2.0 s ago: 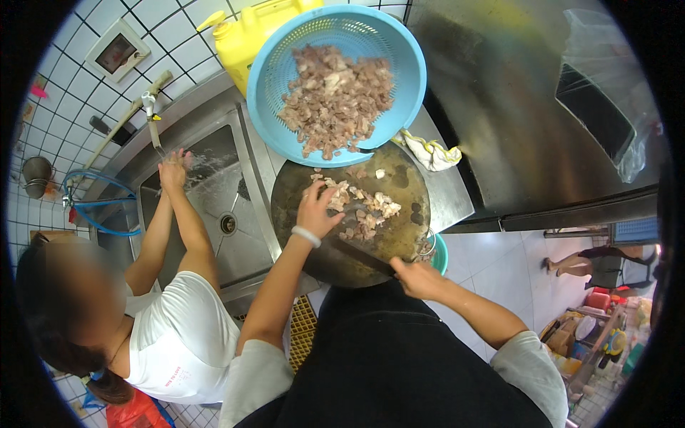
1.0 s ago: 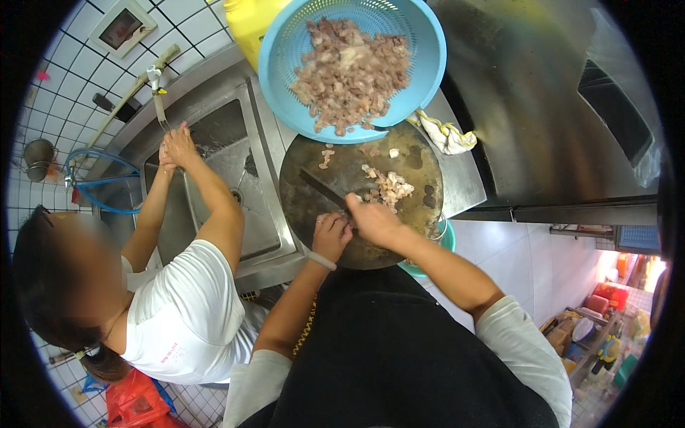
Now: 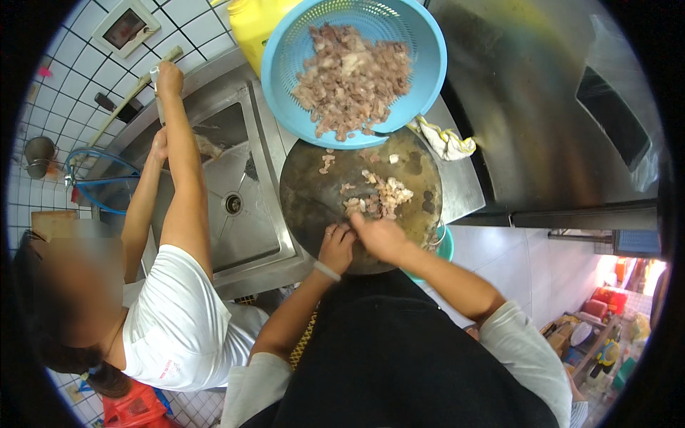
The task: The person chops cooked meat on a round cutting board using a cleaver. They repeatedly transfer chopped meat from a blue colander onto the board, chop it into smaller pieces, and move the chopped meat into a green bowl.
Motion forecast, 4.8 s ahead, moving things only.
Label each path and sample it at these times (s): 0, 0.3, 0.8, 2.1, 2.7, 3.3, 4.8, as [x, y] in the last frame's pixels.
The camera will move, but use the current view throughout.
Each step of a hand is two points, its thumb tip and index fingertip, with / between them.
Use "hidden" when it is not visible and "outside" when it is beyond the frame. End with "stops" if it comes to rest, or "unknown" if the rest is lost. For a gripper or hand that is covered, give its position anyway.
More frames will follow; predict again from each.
cleaver with wooden handle: [332, 208] [359, 229] [347, 216] [382, 212] [326, 202] [332, 206] [372, 209]
left hand: [351, 237]/[355, 232] [349, 240]/[354, 235] [344, 233]/[345, 226] [350, 236]/[352, 222] [348, 236]/[345, 229] [344, 234]/[340, 227] [347, 224]/[345, 217]
right hand: [369, 232]/[366, 219] [386, 249]/[384, 239] [376, 247]/[373, 231] [408, 233]/[411, 220] [359, 230]/[358, 215] [361, 231]/[361, 217] [396, 234]/[398, 221]

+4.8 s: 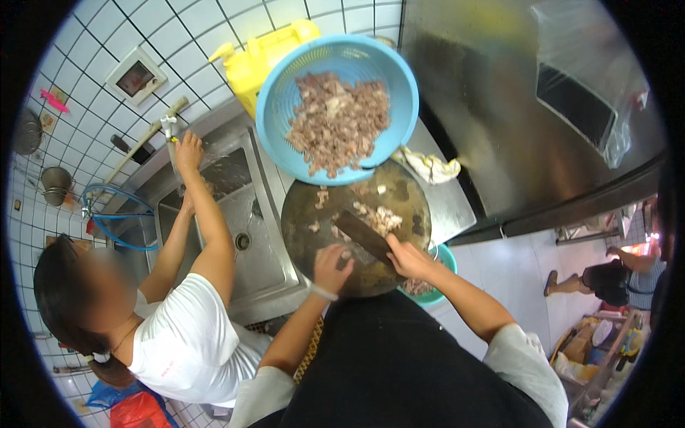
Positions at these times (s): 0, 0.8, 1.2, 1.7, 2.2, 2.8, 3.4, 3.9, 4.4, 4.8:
cleaver with wooden handle: [366, 238] [377, 237] [375, 247] [357, 246] [359, 239] [401, 196] [424, 231] [385, 247] [462, 280] [441, 301]
pile of chopped meat: [380, 218] [380, 218] [380, 218] [380, 218] [380, 218] [380, 218] [377, 222] [366, 219] [457, 265] [446, 275]
small clump of cooked meat pieces: hidden [341, 208] [343, 251] [340, 264] [343, 249] hidden hidden hidden hidden hidden
left hand: [344, 253]/[342, 247] [336, 211]/[335, 206] [344, 265]/[335, 252] [343, 263]/[339, 259] [363, 288]/[354, 265] [350, 222]/[322, 189] [397, 252]/[385, 216] [384, 235]/[378, 223] [469, 289]/[465, 275] [447, 285]/[439, 279]
right hand: [391, 259]/[391, 246] [399, 254]/[401, 243] [401, 267]/[401, 258] [387, 266]/[382, 255] [389, 258]/[389, 245] [422, 230]/[414, 220] [430, 248]/[433, 233] [380, 258]/[387, 240] [460, 310]/[468, 301] [442, 306]/[445, 302]

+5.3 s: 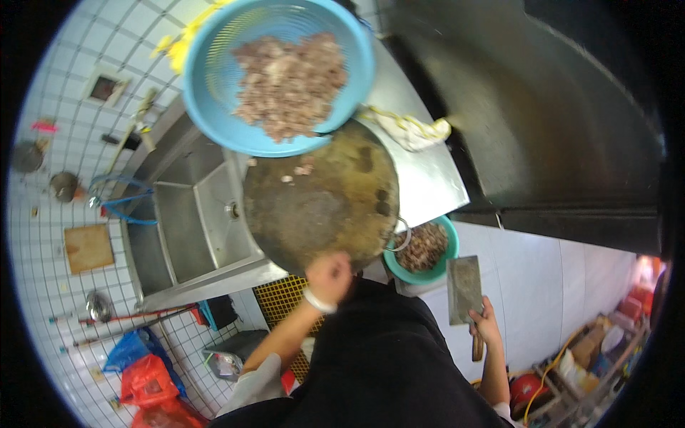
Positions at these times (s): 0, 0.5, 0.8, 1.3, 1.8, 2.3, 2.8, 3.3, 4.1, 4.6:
cleaver with wooden handle: [466, 294] [403, 239] [362, 215] [402, 255] [476, 325] [450, 307] [375, 246] [328, 230] [364, 182] [358, 190]
small meat scraps: [299, 172] [316, 171] [320, 177] [361, 214] [419, 261] hidden hidden hidden hidden hidden
cooked meat chunk: hidden hidden hidden hidden hidden [302, 94] [317, 186] [323, 213] [338, 196] [303, 203]
left hand: [343, 257]/[344, 252] [309, 174]/[297, 161] [333, 182]/[330, 171] [361, 202]/[366, 197] [422, 252]/[421, 252] [318, 107]/[318, 103] [312, 188]/[321, 176] [320, 220]/[318, 217] [336, 207]/[342, 199] [308, 213]/[311, 210]
right hand: [469, 310]/[475, 295] [406, 261]/[422, 237] [350, 224]/[366, 206] [405, 294]/[419, 275] [469, 346]/[481, 337] [444, 332]/[456, 321] [380, 286]/[389, 277] [346, 263]/[344, 251] [369, 226]/[371, 214] [371, 279]/[380, 263]

